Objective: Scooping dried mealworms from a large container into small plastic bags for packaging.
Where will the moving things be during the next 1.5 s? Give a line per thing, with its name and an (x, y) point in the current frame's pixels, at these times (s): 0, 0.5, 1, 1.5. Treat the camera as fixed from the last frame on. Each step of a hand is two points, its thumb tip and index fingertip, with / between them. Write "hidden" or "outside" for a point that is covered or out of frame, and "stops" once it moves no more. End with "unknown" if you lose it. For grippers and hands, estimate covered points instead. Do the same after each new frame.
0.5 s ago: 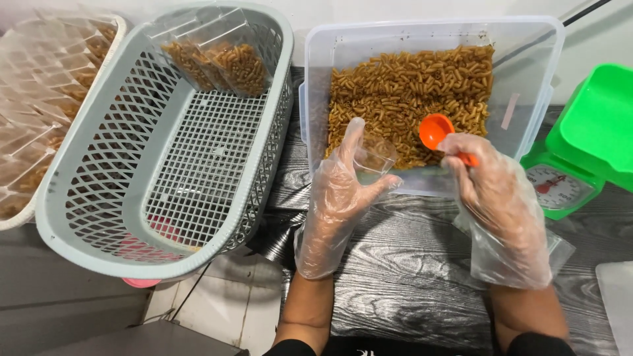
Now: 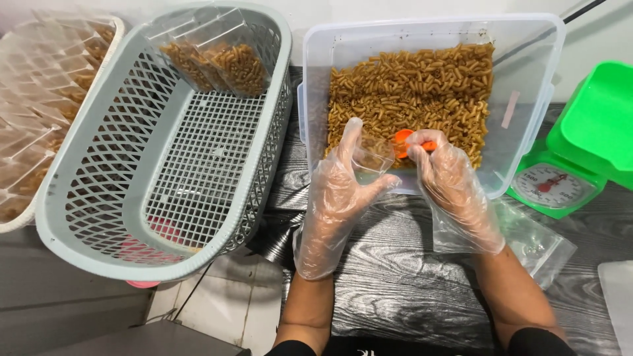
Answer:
orange plastic scoop: (410, 144) (424, 130) (404, 146) (438, 147)
right hand: (413, 149)/(415, 144) (439, 134)/(443, 130) (440, 198)/(426, 185) (444, 162)/(443, 152)

